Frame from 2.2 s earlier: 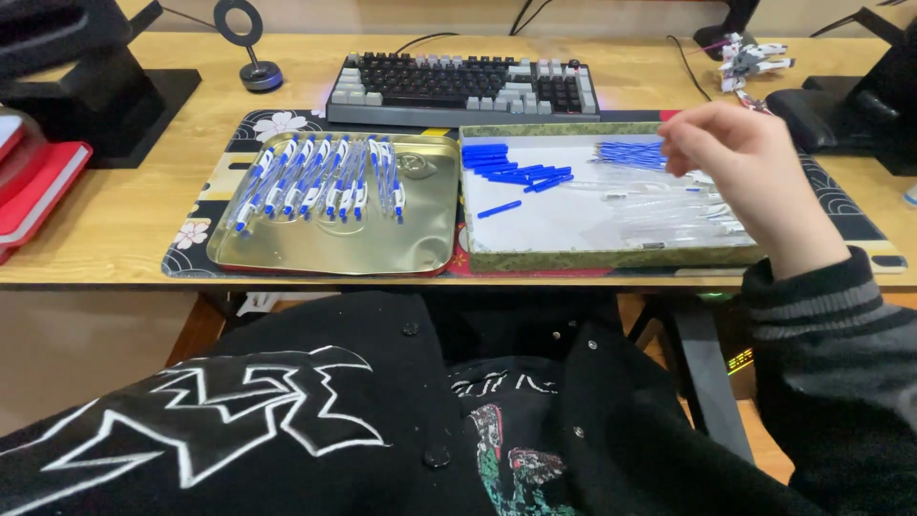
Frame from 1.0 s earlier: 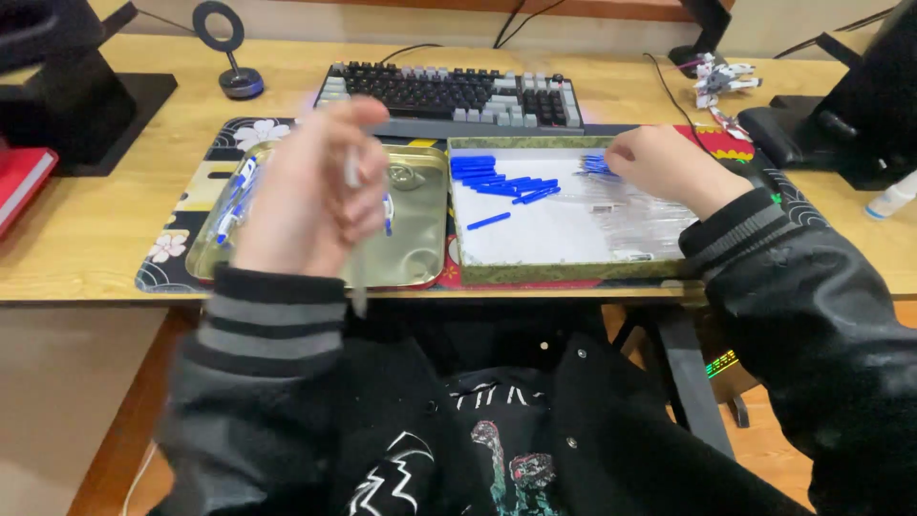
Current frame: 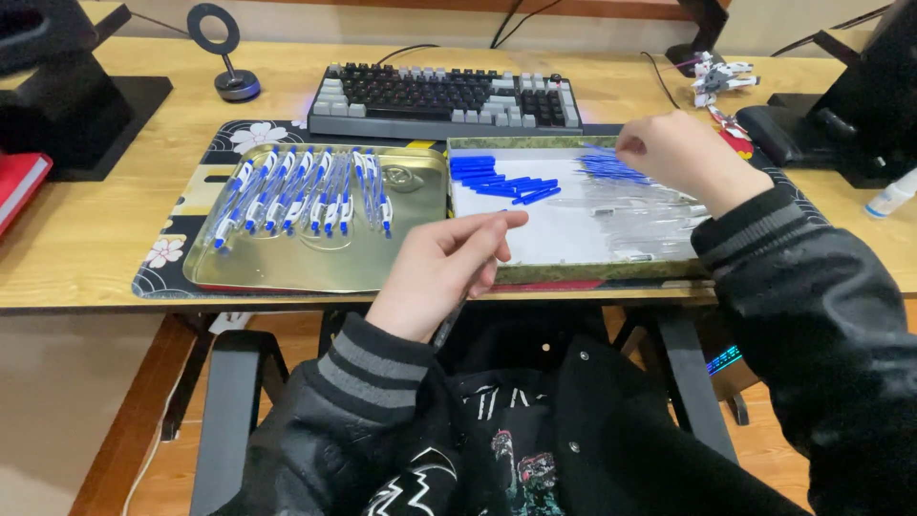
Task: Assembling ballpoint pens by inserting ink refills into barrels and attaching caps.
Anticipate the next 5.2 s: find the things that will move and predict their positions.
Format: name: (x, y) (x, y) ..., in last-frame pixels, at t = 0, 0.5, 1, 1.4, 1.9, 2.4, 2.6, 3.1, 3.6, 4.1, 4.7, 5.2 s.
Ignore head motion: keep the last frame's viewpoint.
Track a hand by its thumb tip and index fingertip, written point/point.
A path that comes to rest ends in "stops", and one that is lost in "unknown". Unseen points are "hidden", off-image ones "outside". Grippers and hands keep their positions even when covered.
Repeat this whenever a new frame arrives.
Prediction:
clear pen barrel with white clip: (454, 312) (466, 290) (478, 267) (468, 257) (480, 266) (465, 256) (466, 257) (471, 264) (473, 262) (479, 275) (479, 274) hidden
thin blue ink refill: (630, 161) (588, 233) (584, 239) (582, 220) (541, 239) hidden hidden hidden hidden hidden hidden hidden
blue plastic pen plunger: hidden hidden hidden hidden hidden hidden hidden (492, 190) (567, 187) (567, 224) (559, 239) (547, 239)
left hand: (498, 224)/(519, 218) (509, 240)/(526, 243) (514, 252)/(524, 249) (502, 238)/(511, 241) (520, 255)/(522, 257) (499, 246)/(512, 249) (500, 248)/(513, 249) (507, 255)/(519, 252) (507, 246)/(514, 240) (524, 253)/(537, 252) stops
right hand: (622, 157)/(621, 151) (598, 224)/(592, 234) (585, 228)/(575, 236) (624, 196)/(597, 199) (584, 209)/(561, 218) (487, 203)/(482, 189) (492, 200)/(484, 186) (502, 188)/(488, 178) (536, 184)/(521, 177) (550, 225)/(534, 232) (540, 254)/(527, 214) (552, 231)/(563, 214)

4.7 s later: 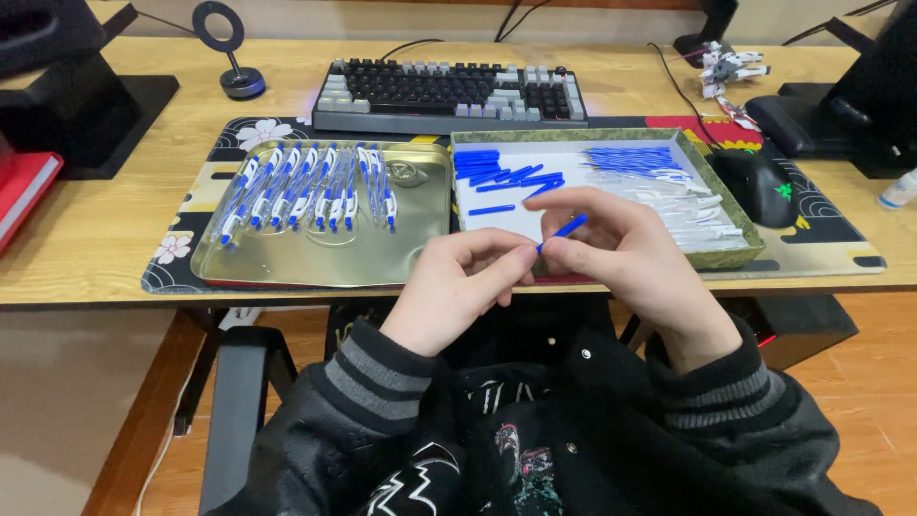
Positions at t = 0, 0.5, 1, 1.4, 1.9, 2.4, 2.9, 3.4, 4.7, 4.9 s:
clear pen barrel with white clip: (483, 268) hidden hidden hidden hidden (518, 248) (511, 261) (518, 254) (518, 267) (520, 259)
blue plastic pen plunger: (563, 232) (552, 232) (545, 239) (542, 237) (544, 233) (545, 229) (546, 249) (561, 236) (555, 251) (560, 240)
right hand: (545, 248)/(531, 207) (557, 225)/(568, 208) (553, 218)/(571, 208) (554, 216)/(564, 206) (538, 245)/(538, 245) (566, 218)/(556, 206) (565, 230)/(542, 239) (598, 195)/(533, 218) (575, 218)/(543, 245) (586, 203)/(527, 229)

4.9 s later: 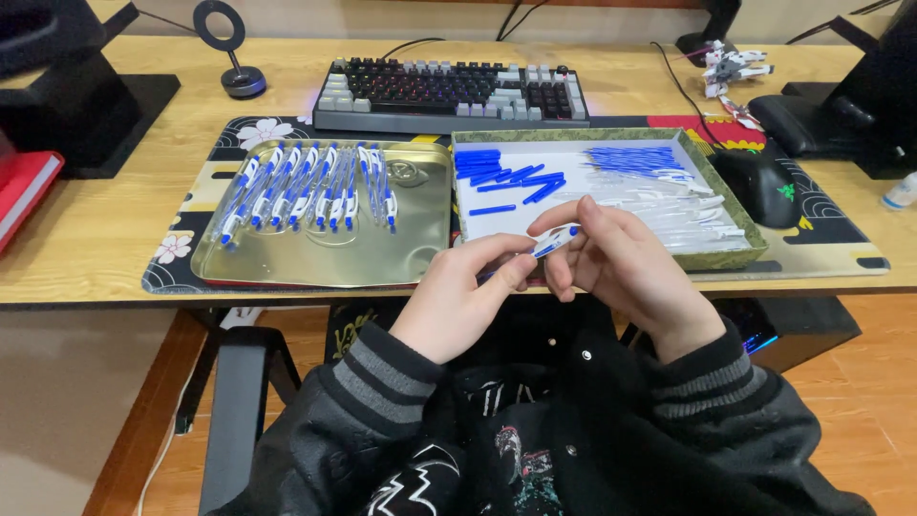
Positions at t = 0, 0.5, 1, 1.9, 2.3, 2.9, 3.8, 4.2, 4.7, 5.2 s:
clear pen barrel with white clip: (519, 258) (514, 269) (468, 218) (358, 184) (378, 191) (387, 182) hidden hidden hidden hidden
blue plastic pen plunger: (559, 239) (554, 258) (496, 195) hidden hidden hidden hidden hidden hidden hidden
left hand: (529, 252)/(541, 243) (536, 263)/(547, 248) (475, 215)/(482, 200) (347, 186)/(347, 165) (350, 190)/(364, 179) (382, 196)/(383, 203) (411, 206)/(404, 213) (417, 211)/(414, 193) (428, 217)/(431, 197) (428, 217)/(435, 202)
right hand: (584, 202)/(526, 229) (570, 214)/(546, 256) (618, 181)/(569, 187) (739, 149)/(707, 160) (822, 167)/(813, 158) (811, 175)/(808, 169) (635, 220)/(631, 216) (632, 214)/(625, 205) (632, 201)/(625, 188) (633, 201)/(626, 199)

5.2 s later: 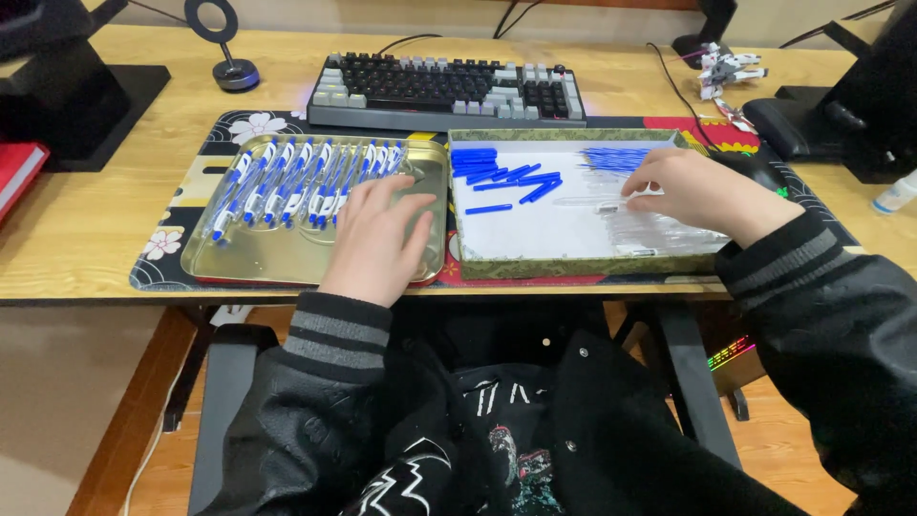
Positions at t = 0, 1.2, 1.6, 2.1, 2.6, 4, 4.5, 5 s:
clear pen barrel with white clip: (630, 196) (462, 202) (419, 120) (420, 149) (421, 167) (446, 203) (441, 211) (422, 220)
small metal spring: hidden hidden hidden hidden hidden hidden (469, 253) (489, 235)
left hand: (426, 216)/(433, 201) (454, 190)/(481, 196) (370, 156)/(396, 130) (429, 198)/(435, 144) (411, 181)/(439, 160) (439, 197)/(457, 181) (435, 200)/(454, 182) (422, 179)/(455, 176)
right hand: (631, 203)/(624, 200) (521, 194)/(509, 208) (503, 221)/(496, 219) (501, 236)/(494, 235) (485, 247)/(482, 240) (522, 205)/(510, 206) (469, 256)/(472, 249) (481, 248)/(485, 244)

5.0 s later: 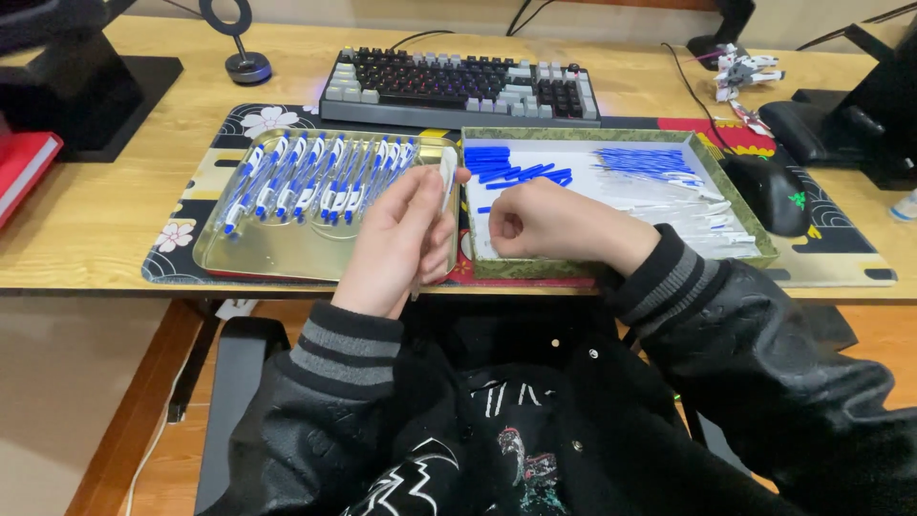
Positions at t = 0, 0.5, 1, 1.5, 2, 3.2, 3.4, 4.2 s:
clear pen barrel with white clip: (437, 218) (449, 226) (464, 233) (459, 234) (452, 238) (447, 229) (444, 227) (439, 221)
small metal spring: (502, 234) (495, 202) (503, 215) (496, 206) hidden hidden hidden hidden
thin blue ink refill: hidden hidden hidden hidden (613, 164) (586, 144) (540, 180) (533, 199)
left hand: (438, 176)/(471, 174) (482, 215)/(485, 197) (497, 225)/(499, 213) (493, 222)/(497, 212) (490, 216)/(498, 211) (482, 217)/(485, 213) (482, 212)/(485, 212) (471, 208)/(475, 202)
right hand: (493, 247)/(497, 243) (510, 208)/(496, 203) (511, 217)/(499, 213) (507, 206)/(490, 197) (593, 169)/(605, 172) (554, 130)/(544, 127) (508, 181)/(489, 182) (525, 158)/(509, 175)

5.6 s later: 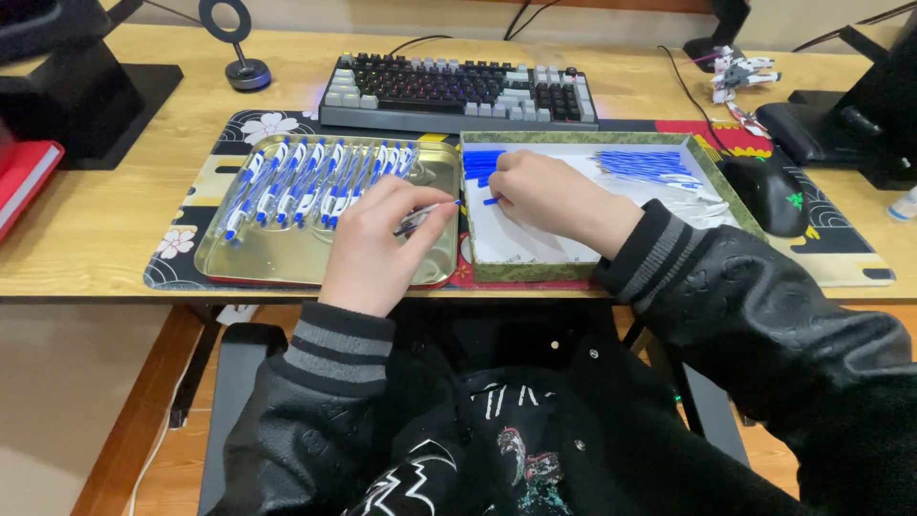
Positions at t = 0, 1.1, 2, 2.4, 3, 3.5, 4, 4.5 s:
clear pen barrel with white clip: (413, 222) (409, 214) (403, 222) (411, 220) (361, 236) (373, 245) (379, 253) (377, 255)
blue plastic pen plunger: (496, 201) (474, 169) (465, 171) (452, 190) (303, 160) hidden hidden hidden
left hand: (447, 209)/(452, 202) (443, 195)/(452, 187) (443, 198)/(452, 193) (451, 200)/(460, 192) (283, 139)/(327, 212) (277, 159)/(320, 217) (310, 157)/(331, 221) (300, 155)/(333, 215)
right hand: (505, 202)/(501, 198) (474, 178)/(457, 177) (478, 176)/(467, 148) (465, 192)/(455, 188) (789, 138)/(781, 148) (759, 174)/(776, 161) (748, 184)/(769, 157) (747, 186)/(761, 166)

